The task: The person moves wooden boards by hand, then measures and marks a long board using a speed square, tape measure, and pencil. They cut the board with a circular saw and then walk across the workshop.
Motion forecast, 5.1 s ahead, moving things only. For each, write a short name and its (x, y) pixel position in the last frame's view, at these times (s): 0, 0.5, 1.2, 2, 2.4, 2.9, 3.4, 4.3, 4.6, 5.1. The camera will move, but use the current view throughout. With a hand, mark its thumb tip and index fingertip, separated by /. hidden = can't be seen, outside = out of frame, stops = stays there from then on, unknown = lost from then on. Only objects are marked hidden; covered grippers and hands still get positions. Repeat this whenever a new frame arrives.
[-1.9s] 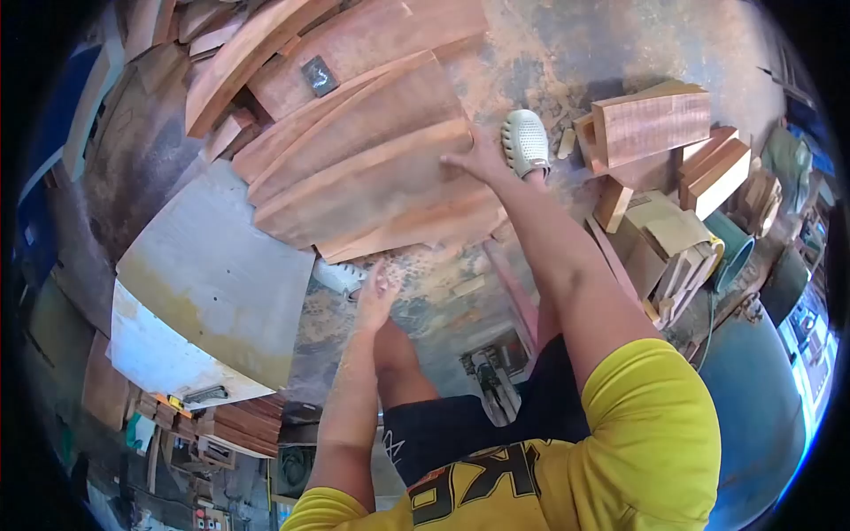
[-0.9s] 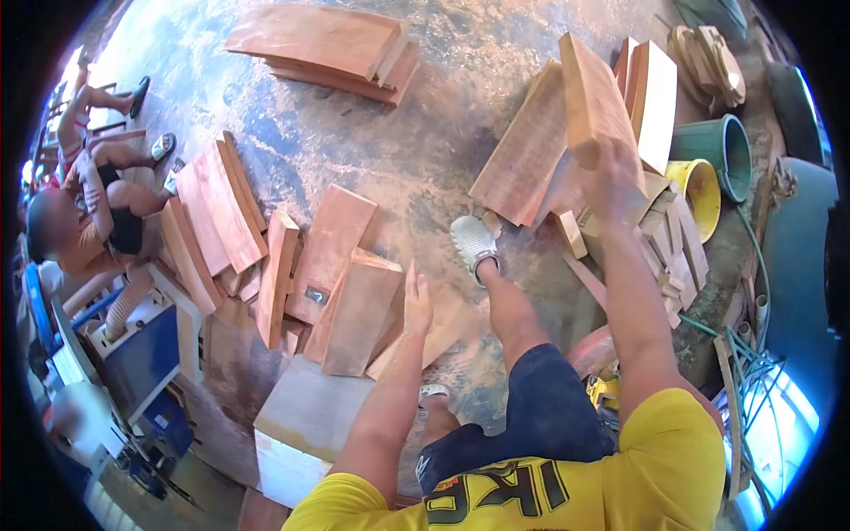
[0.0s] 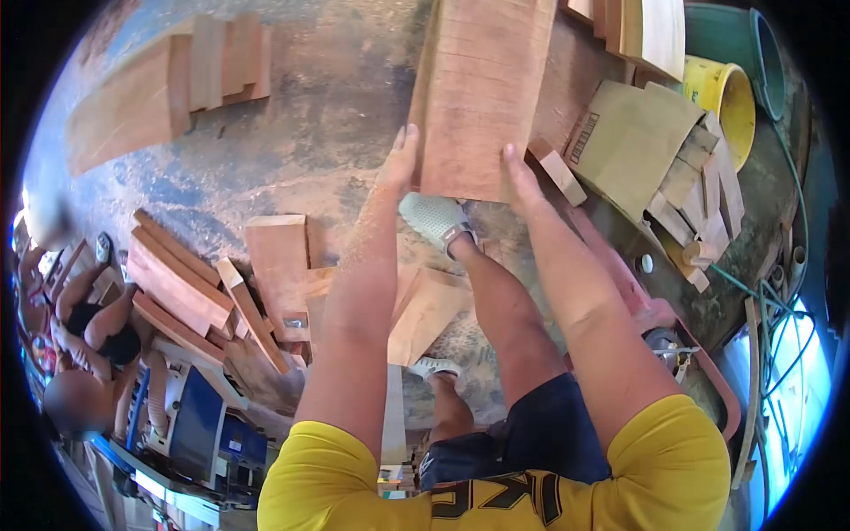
short reddish wooden board: (485, 86) (498, 104) (498, 104) (498, 104) (498, 104) hidden hidden hidden hidden hidden
short reddish wooden board: (320, 295) (320, 295) (356, 349) outside (489, 178) (475, 160) (466, 183) stops
short tan wooden board: (425, 316) (425, 316) (425, 316) (425, 316) (425, 316) (425, 316) (420, 319) (414, 348) (396, 351) (586, 111)
left hand: (415, 124)/(407, 132) (426, 210)/(416, 200) (385, 391)/(378, 385) (382, 397)/(385, 381) (394, 410)/(397, 398) (397, 419)/(398, 408) (352, 454)/(339, 450) (351, 454)/(341, 452) (350, 456)/(343, 453) (349, 427)/(350, 413)
right hand: (504, 147)/(500, 150) (504, 166)/(542, 145) (346, 350)/(336, 326) outside (539, 285)/(558, 252) (497, 269)/(527, 242) (428, 348)/(417, 328) (400, 393)/(388, 387) (397, 460)/(376, 456) (604, 417)/(627, 365)

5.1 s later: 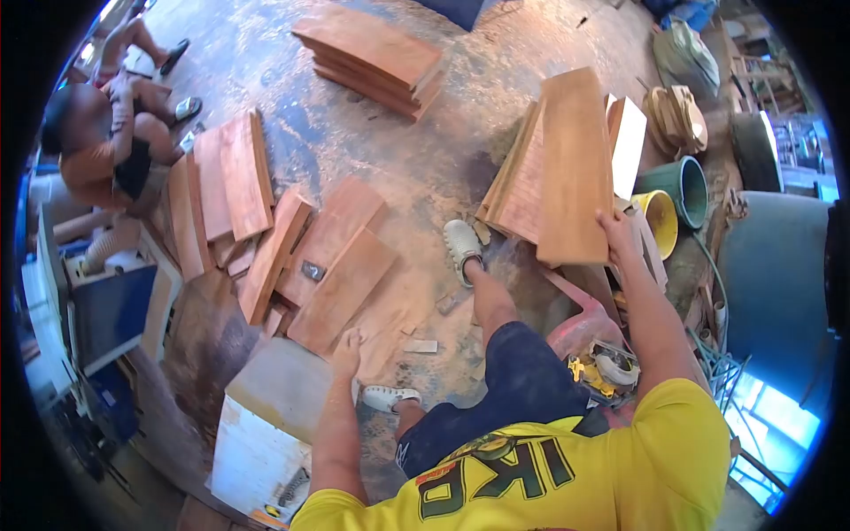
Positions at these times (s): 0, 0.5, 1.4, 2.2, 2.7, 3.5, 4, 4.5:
short tan wooden board: (575, 166) (551, 174) (562, 156) (562, 156) hidden hidden hidden hidden
short tan wooden board: (343, 292) (343, 292) (342, 295) (403, 248) (571, 169) (548, 169) stops
left hand: (354, 334)/(355, 331) (340, 350)/(339, 354) (297, 410)/(287, 405) (297, 405)/(287, 403) (541, 200)/(527, 191) (317, 318)/(311, 315) (227, 370)/(220, 370) (231, 371)/(222, 367)
right hand: (595, 214)/(597, 212) (566, 205)/(556, 210) (354, 271)/(342, 256) (456, 266)/(453, 242) (593, 205)/(588, 203) (484, 242)/(489, 221) (328, 247)/(335, 233) (290, 202)/(308, 202)

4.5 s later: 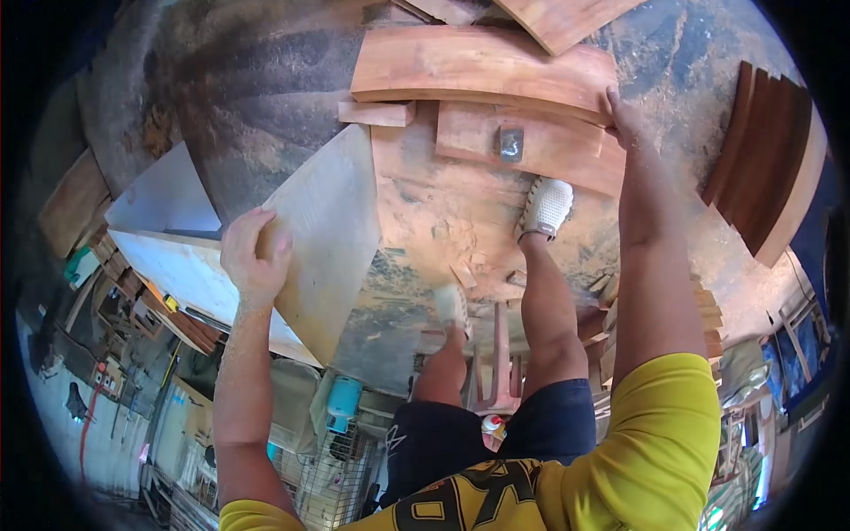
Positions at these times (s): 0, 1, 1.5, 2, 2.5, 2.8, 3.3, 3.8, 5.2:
thick reddish wooden board: (485, 69) (598, 469) outside (677, 445) stops
left hand: (286, 235)/(272, 214) (291, 239)/(274, 214) (480, 361)/(487, 338) (565, 429)/(571, 410) (552, 452)/(555, 432) (481, 452)/(481, 430) (376, 456)/(362, 437) (435, 515)/(394, 507) (465, 509)/(442, 493)
right hand: (609, 88)/(606, 105) (585, 487)/(625, 460) outside (627, 440)/(642, 443) (581, 440)/(592, 429) (585, 467)/(598, 456) (593, 507)/(609, 498) (627, 461)/(631, 453) (630, 430)/(639, 414)

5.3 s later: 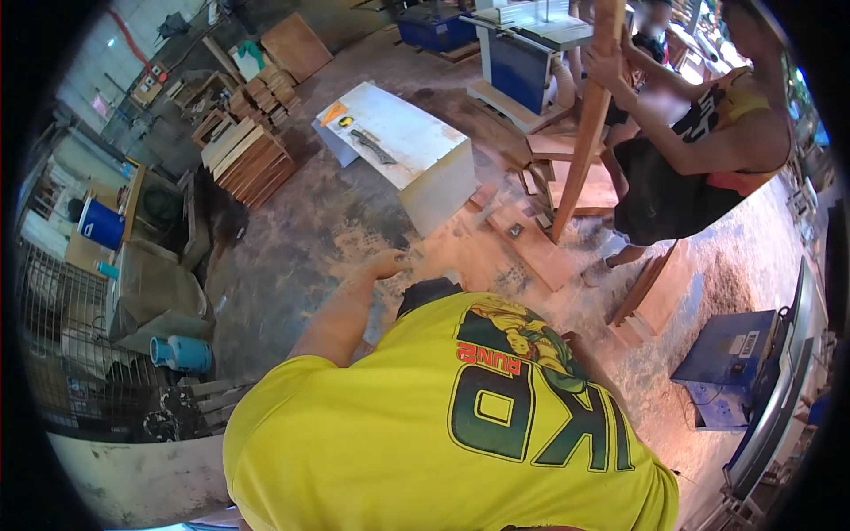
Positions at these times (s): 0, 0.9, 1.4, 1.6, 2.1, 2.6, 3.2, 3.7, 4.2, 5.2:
short orange-brown wooden board: (529, 246) (529, 246) (529, 246) (529, 246) (529, 246) (529, 246) (526, 249) (520, 251) (516, 251) (571, 325)
left hand: (412, 268)/(402, 254) (429, 136)/(425, 133) (419, 46)/(418, 60) (403, 81)/(389, 85) (443, 185)/(444, 185) (449, 212)/(451, 210) (493, 249)/(495, 248) (489, 251)/(489, 249) (494, 253)/(495, 252) (504, 233)/(508, 233)
right hand: (554, 339)/(560, 338) (541, 243)/(543, 249) (517, 113)/(522, 115) (518, 158)/(517, 147) (511, 281)/(518, 282) (540, 285)/(546, 295) (548, 278)/(552, 286) (546, 276)/(548, 286) (540, 275)/(552, 285) (564, 282)/(574, 273)

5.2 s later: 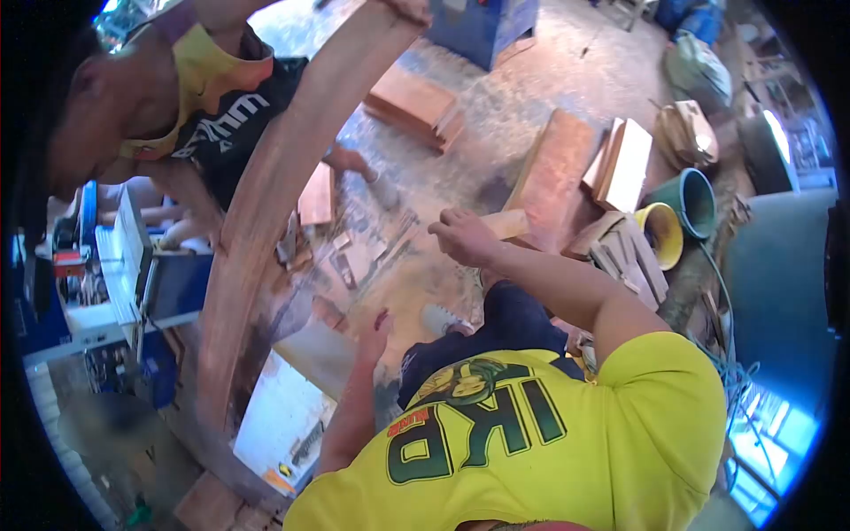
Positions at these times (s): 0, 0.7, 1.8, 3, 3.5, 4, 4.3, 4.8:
short orange-brown wooden board: (494, 228) (562, 216) (556, 172) outside stops
long wooden plank: (266, 199) (266, 199) (266, 199) (284, 356) (308, 334) (316, 331) stops
left hand: (390, 318)/(386, 309) (560, 197)/(559, 200) (525, 228)/(514, 217) (291, 364)/(276, 366) (283, 361)/(271, 368) stops
right hand: (447, 247)/(434, 235) (623, 216)/(619, 201) (561, 226)/(576, 207) (371, 228)/(387, 226) (377, 256)/(391, 257) (489, 267)/(503, 260) (496, 254)/(504, 243) (511, 243)/(519, 219)

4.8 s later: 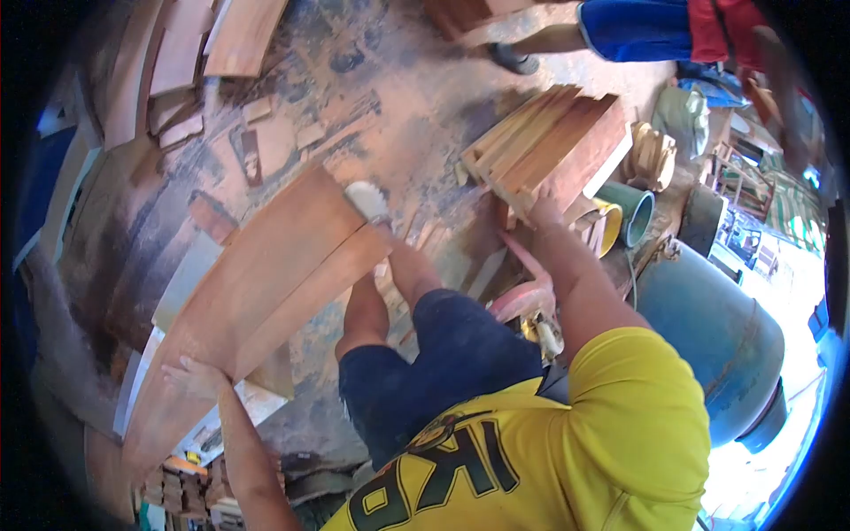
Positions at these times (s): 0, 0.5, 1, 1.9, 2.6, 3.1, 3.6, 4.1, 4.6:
long wooden plank: (246, 303) (227, 321) (204, 370) outside stops
left hand: (180, 356)/(163, 367) (182, 356)/(164, 366) (181, 358)/(160, 371) (195, 388)/(178, 372) (388, 400)/(377, 387) (451, 386)/(433, 376) (426, 308)/(426, 274) (465, 328)/(446, 296) (411, 358)/(383, 332)
right hand: (525, 207)/(544, 185) (521, 190)/(551, 161) (510, 221)/(541, 180) (554, 311)/(575, 282) (579, 236)/(580, 221) (583, 242)/(579, 222) (575, 247)/(575, 239) (602, 227)/(591, 228) (635, 272)/(623, 264)

